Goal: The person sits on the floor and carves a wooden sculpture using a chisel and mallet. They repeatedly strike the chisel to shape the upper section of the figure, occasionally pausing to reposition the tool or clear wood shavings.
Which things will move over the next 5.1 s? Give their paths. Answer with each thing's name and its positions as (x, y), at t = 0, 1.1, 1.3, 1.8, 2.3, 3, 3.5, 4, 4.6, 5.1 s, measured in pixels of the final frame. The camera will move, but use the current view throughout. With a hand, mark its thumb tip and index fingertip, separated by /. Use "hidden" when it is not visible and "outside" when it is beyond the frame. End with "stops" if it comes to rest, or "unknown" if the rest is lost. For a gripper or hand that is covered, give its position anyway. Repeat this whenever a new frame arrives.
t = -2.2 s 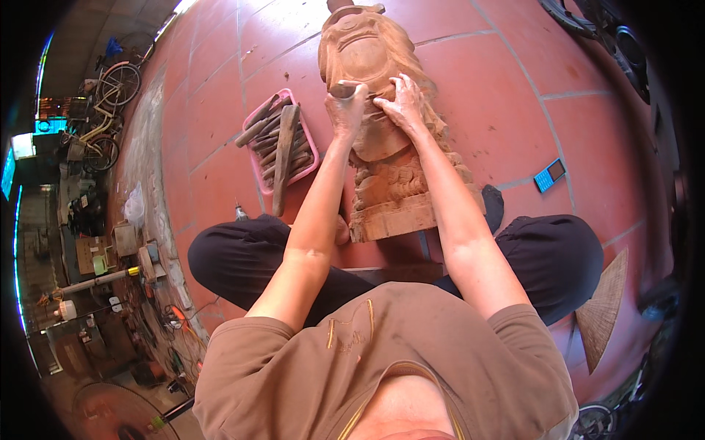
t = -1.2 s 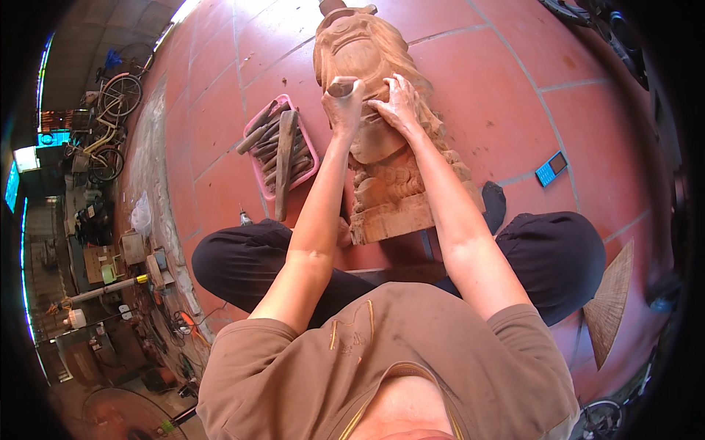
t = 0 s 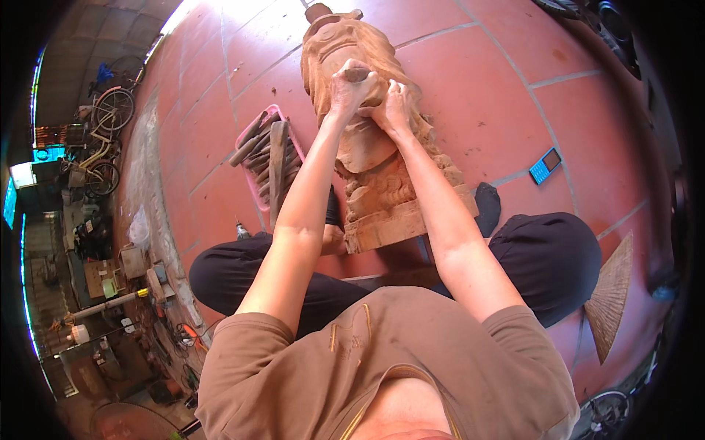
wooden-handled chisel: (357, 77) (352, 62) (364, 70) (374, 72) (363, 73) (346, 66) (331, 112) (344, 113) stops
left hand: (374, 74)/(366, 70) (372, 65)/(366, 63) (379, 67)/(372, 65) (388, 74)/(382, 72) (377, 79)/(370, 77) (370, 71)/(365, 69) (347, 97)/(345, 96) (358, 101)/(354, 99) (358, 100)/(353, 99) (350, 100)/(347, 98)
right hand: (358, 110)/(394, 79) (361, 107)/(395, 79) (360, 106)/(392, 79) (363, 106)/(400, 77) (362, 108)/(399, 76) (358, 107)/(398, 76) (386, 68)/(398, 58) (427, 79)/(426, 67) (412, 90)/(418, 91) (406, 88)/(411, 91)

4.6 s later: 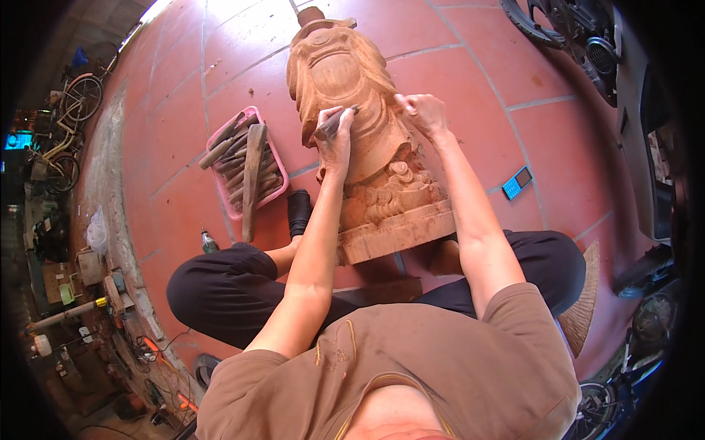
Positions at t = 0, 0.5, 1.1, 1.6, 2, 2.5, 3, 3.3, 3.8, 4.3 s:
wooden-handled chisel: (333, 124) (328, 125) (271, 143) (270, 143) (290, 138) (285, 140) (312, 117) (328, 121) stops
carved wooden statue: (366, 139) (365, 139) (359, 138) (354, 138) (353, 130) (354, 133) (356, 139) stops
left hand: (348, 112)/(342, 110) (342, 111)/(337, 109) (277, 125)/(277, 126) (279, 125)/(278, 126) (300, 120)/(299, 120) (296, 121)/(296, 121) (330, 106)/(324, 104) (345, 110)/(336, 109) stops
right hand: (400, 107)/(404, 108) (394, 104)/(397, 107) (321, 118)/(326, 105) (324, 131)/(320, 125) (333, 132)/(345, 104) (366, 120)/(372, 100) (371, 114)/(376, 100) stops

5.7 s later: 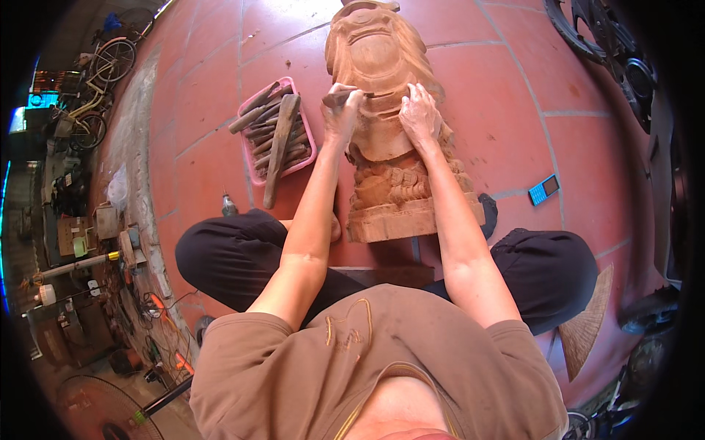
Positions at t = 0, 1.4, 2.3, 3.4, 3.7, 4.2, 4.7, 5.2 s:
wooden-handled chisel: (340, 99) (332, 93) (323, 98) (335, 87) (332, 91) (335, 89) (343, 89) (346, 92)

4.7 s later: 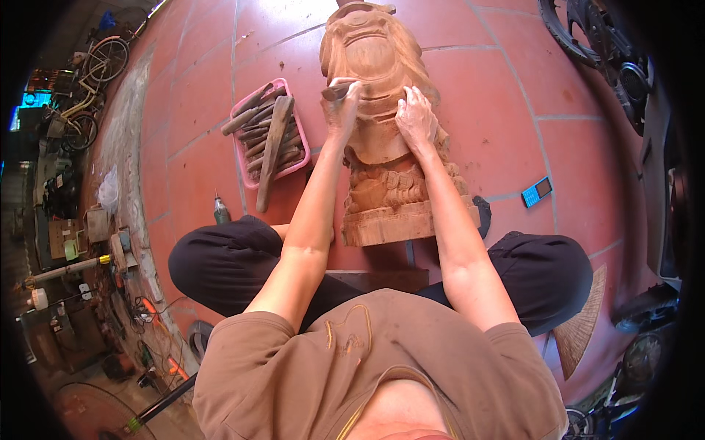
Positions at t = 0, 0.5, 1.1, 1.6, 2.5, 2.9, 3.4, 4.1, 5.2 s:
wooden-handled chisel: (338, 92) (341, 95) (351, 104) (349, 97) (359, 93) (381, 105) (412, 99) (428, 87) (424, 78)
left hand: (359, 83)/(358, 85) (359, 85)/(357, 85) (367, 94)/(364, 95) (367, 93)/(364, 91) (375, 91)/(370, 92) (390, 103)/(380, 89) (376, 117)/(369, 109) (379, 118)/(372, 111) (383, 118)/(375, 110)
right hand: (402, 101)/(407, 88) (400, 101)/(406, 89) (402, 101)/(407, 88) (401, 103)/(407, 90) (398, 100)/(406, 86) (382, 113)/(388, 88) (393, 101)/(397, 93) (407, 86)/(407, 84) (403, 79)/(403, 77)

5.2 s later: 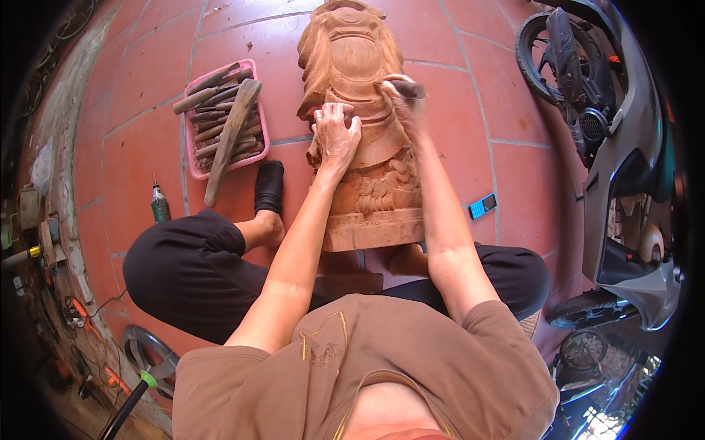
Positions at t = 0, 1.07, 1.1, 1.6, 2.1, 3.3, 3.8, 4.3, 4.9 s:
wooden-handled chisel: (405, 89) (396, 100) (397, 98) (393, 100) (395, 95) (390, 96) (385, 99) (388, 94) (387, 91)
right hand: (385, 86)/(384, 83) (378, 91)/(378, 88) (377, 91)/(377, 89) (375, 94)/(375, 92) (378, 92)/(377, 90) (372, 93)/(373, 90) (371, 94)/(369, 91) (370, 91)/(370, 93) (365, 91)/(368, 90)

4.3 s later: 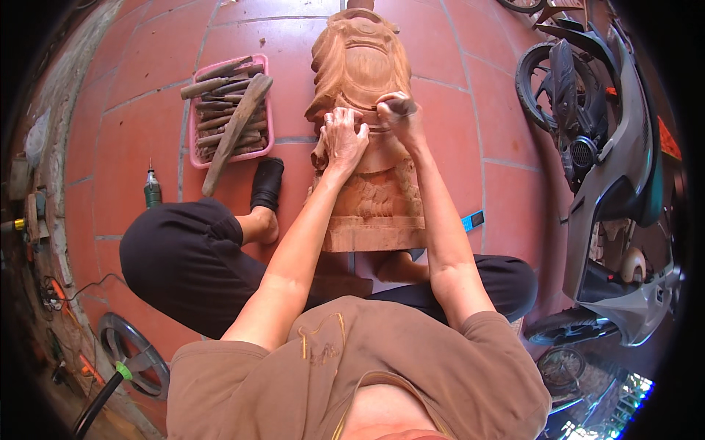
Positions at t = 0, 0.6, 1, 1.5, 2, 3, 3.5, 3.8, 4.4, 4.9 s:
wooden-handled chisel: (399, 106) (398, 104) (354, 111) (349, 101) (332, 97) (328, 95) (332, 95) (321, 105) (333, 93) (336, 97)
left hand: (364, 125)/(357, 117) (363, 124)/(355, 109) (372, 119)/(361, 104) (349, 107)/(344, 93) (330, 103)/(335, 93) (328, 89)/(326, 87) (330, 92)/(328, 91) (327, 95)/(329, 93) (328, 93)/(326, 92) (333, 94)/(330, 93)
right hand: (383, 101)/(382, 103) (377, 100)/(380, 100) (357, 110)/(362, 103) (388, 117)/(386, 107) (378, 116)/(382, 108) (364, 116)/(377, 104) stops

